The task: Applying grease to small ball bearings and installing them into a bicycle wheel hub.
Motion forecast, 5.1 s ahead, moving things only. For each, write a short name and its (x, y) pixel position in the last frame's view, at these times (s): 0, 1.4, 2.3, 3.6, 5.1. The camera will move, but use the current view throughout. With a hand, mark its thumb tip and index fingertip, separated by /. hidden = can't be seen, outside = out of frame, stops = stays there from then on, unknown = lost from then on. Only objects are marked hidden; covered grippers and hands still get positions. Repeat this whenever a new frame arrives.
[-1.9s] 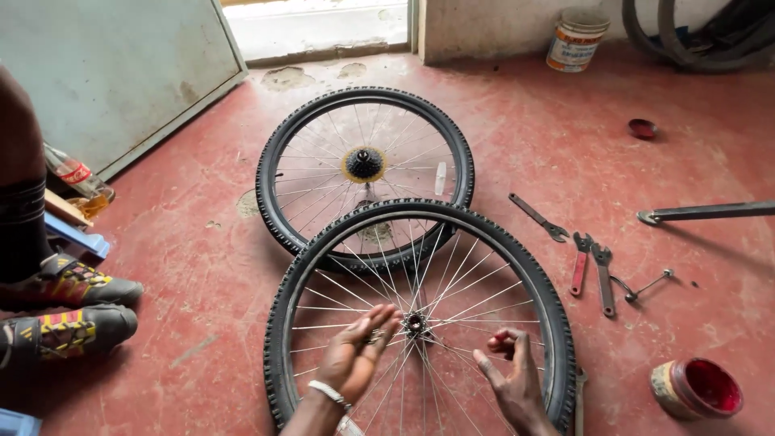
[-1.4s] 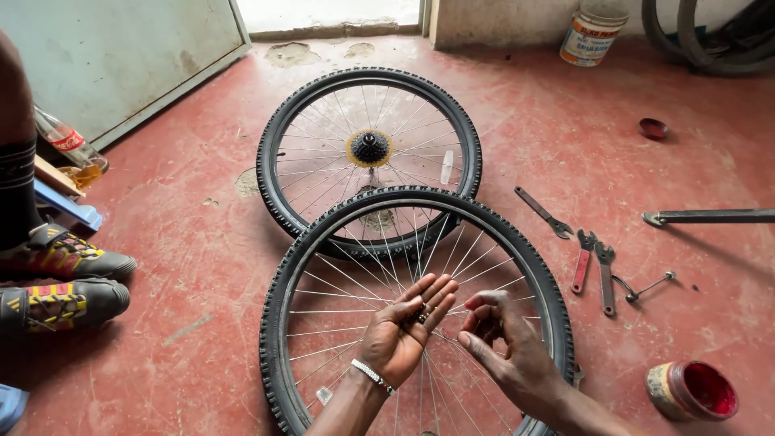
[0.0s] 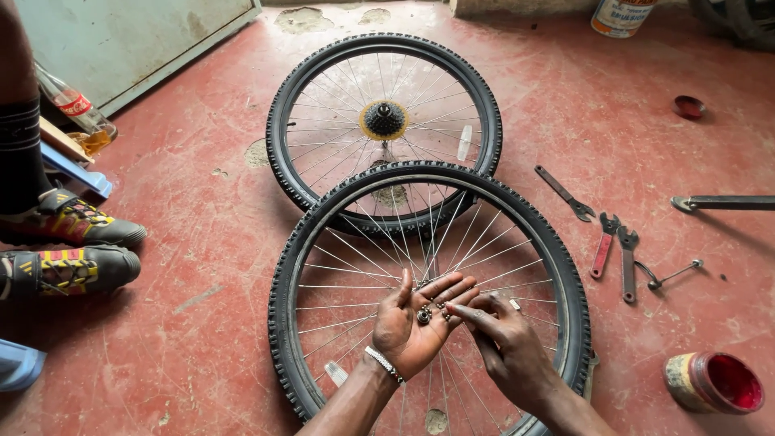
handful of ball bearings with cone nut: (429, 314) (351, 314) (384, 321) (374, 329) (364, 332)
left hand: (403, 272)/(457, 274) (321, 274)/(363, 266) (351, 277)/(410, 278) (345, 283)/(394, 282) (344, 290)/(383, 290)
right hand: (470, 328)/(448, 309) (428, 317)/(424, 286) (424, 323)/(396, 307) (464, 280)/(458, 290) (413, 323)/(425, 285)

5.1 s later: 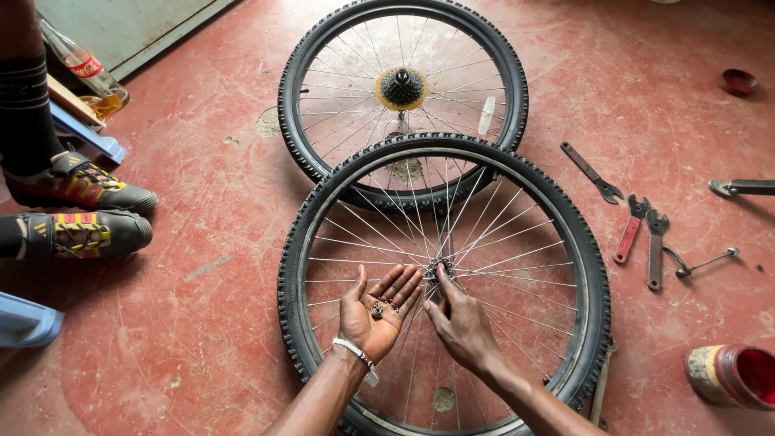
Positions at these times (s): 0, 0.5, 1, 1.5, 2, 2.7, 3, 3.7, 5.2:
handful of ball bearings with cone nut: (379, 310) (375, 310) (374, 310) (372, 309) (372, 308) (396, 304) (397, 305) (387, 296) (380, 289)
left hand: (360, 267)/(399, 269) (354, 268)/(394, 267) (352, 267)/(392, 266) (351, 267)/(390, 266) (348, 265)/(389, 264) (366, 259)/(427, 259) (371, 258)/(425, 258) (391, 278)/(401, 253) (380, 267)/(414, 237)
right hand: (429, 304)/(442, 265) (429, 306)/(427, 277) (421, 306)/(451, 262) (415, 301)/(442, 260) (429, 302)/(440, 266) (421, 312)/(402, 298) (428, 303)/(424, 295) (718, 375)/(738, 386) (701, 361)/(717, 367)

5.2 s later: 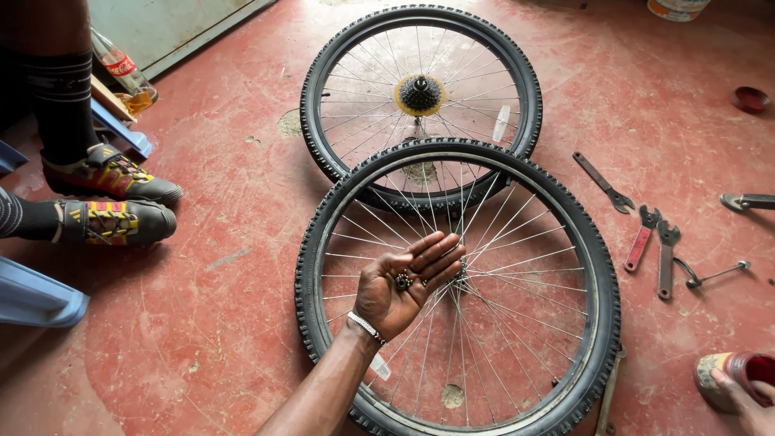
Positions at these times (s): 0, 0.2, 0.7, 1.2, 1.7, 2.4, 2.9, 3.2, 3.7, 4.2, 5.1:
handful of ball bearings with cone nut: (404, 281) (406, 282) (416, 287) (396, 266) (408, 272) (424, 281) (432, 291) (434, 296) (386, 287) (376, 299) (377, 300)
left hand: (406, 260)/(439, 233) (403, 238)/(440, 235) (435, 280)/(451, 240) (380, 225)/(411, 211) (433, 263)/(441, 214) (390, 230)/(453, 226) (396, 238)/(468, 237) (403, 243)/(466, 241) (349, 243)/(400, 233) (346, 254)/(392, 247) (353, 253)/(394, 250)
right hand: (718, 376)/(735, 383) (720, 377)/(735, 385) (729, 319)/(772, 336) (695, 320)/(739, 326) (658, 309)/(700, 315) (498, 297)/(495, 280) (458, 301)/(438, 291) (468, 308)/(465, 291) (496, 271)/(497, 271) (466, 287)/(456, 266) (488, 291)/(465, 270)

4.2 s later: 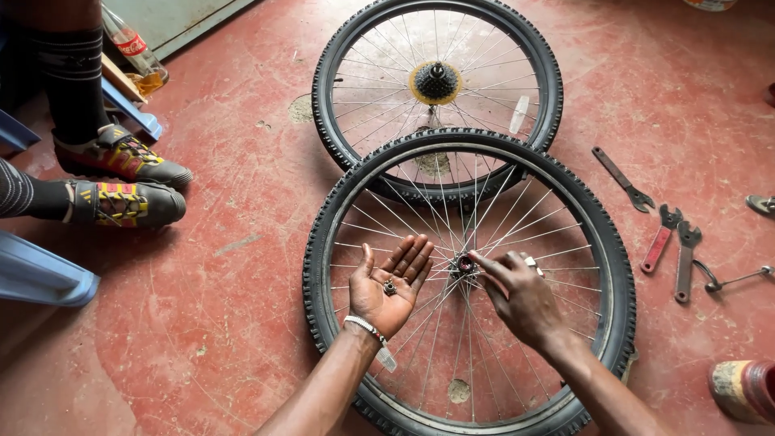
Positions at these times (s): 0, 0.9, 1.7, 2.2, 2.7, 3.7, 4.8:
open jar of red grease: (746, 391) (746, 391) (746, 391) (746, 391) (746, 391) (753, 392) (544, 285)
handful of ball bearings with cone nut: (389, 288) (391, 289) (393, 287) (411, 279) (432, 288) (398, 272) (429, 293)
left hand: (360, 242)/(407, 237) (368, 241)/(409, 240) (367, 241)/(409, 237) (373, 233)/(435, 224) (400, 233)/(471, 237) (358, 229)/(417, 216) (402, 242)/(459, 246)
right hand: (480, 279)/(471, 258) (502, 285)/(480, 262) (505, 279)/(485, 261) (477, 283)/(466, 266) (461, 295)/(432, 278) (753, 364)/(741, 375) (527, 316)/(535, 304)

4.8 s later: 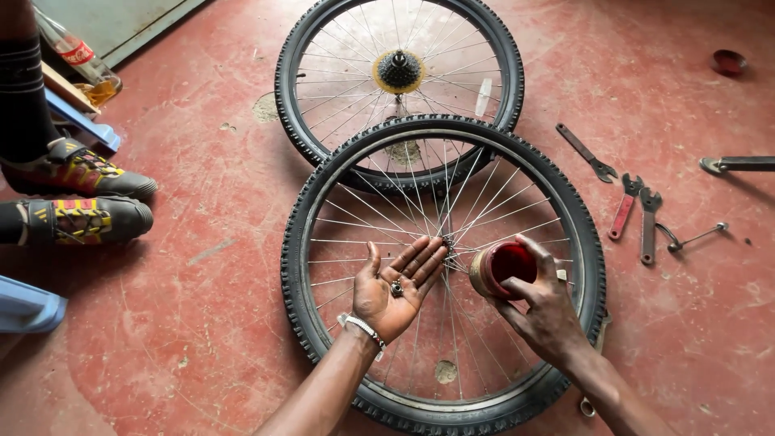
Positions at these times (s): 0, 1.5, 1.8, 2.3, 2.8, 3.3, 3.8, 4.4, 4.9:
open jar of red grease: (504, 269) (476, 328) stops
handful of ball bearings with cone nut: (396, 288) (415, 283) (413, 284) (376, 282) (373, 284) (372, 286) (372, 288) (372, 288) (380, 286)
left hand: (364, 240)/(422, 238) (375, 229)/(450, 229) (373, 231)/(448, 231) (335, 241)/(392, 226) (336, 241)/(389, 231) (336, 244)/(387, 235) (338, 244)/(391, 237) (337, 244)/(390, 238) (341, 239)/(401, 234)
right hand: (494, 300)/(500, 287) (444, 282)/(421, 272) (444, 277)/(437, 263) (458, 250)/(457, 232) (466, 254)/(438, 242) (477, 250)/(460, 241) (435, 249)/(448, 205) (456, 236)/(462, 200) (452, 240)/(456, 208)

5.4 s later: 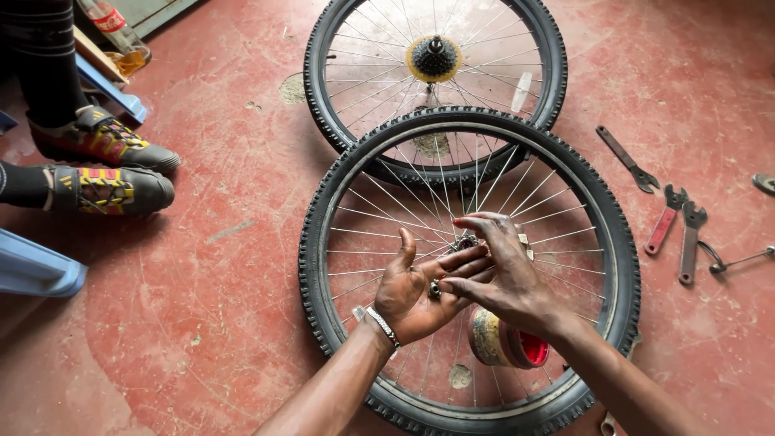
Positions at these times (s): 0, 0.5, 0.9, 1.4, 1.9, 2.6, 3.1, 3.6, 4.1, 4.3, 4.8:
bicycle wheel without sprockets: (469, 268) (469, 268) (469, 268) (469, 268) (469, 268) (469, 268) (469, 268) (469, 268) (469, 268) (469, 268) (493, 212)
open jar of red grease: (509, 339) (509, 339) (509, 339) (509, 339) (509, 339) (509, 339) (509, 339) (598, 351) (709, 406) (769, 404) (769, 404)
handful of ball bearings with cone nut: (435, 289) (439, 301) (432, 295) (401, 286) (396, 287) (390, 287) (364, 275) hidden hidden hidden hidden
left hand: (392, 225)/(480, 246) (405, 226)/(492, 263) (401, 230)/(480, 255) (364, 235)/(432, 240) (362, 238)/(424, 240) (359, 238)/(417, 240) (325, 228)/(382, 222) (330, 243)/(337, 259) (281, 272)/(283, 273) (277, 263)/(292, 269) (288, 224)/(299, 233)
right hand: (441, 286)/(451, 220) (438, 298)/(444, 235) (484, 241)/(485, 212) (473, 244)/(470, 211) (470, 241)/(469, 210) (486, 232)/(481, 205) (491, 274)/(487, 227) (557, 354)/(634, 295) (680, 356)/(759, 362) (679, 307)/(706, 306) (773, 218)/(712, 235)

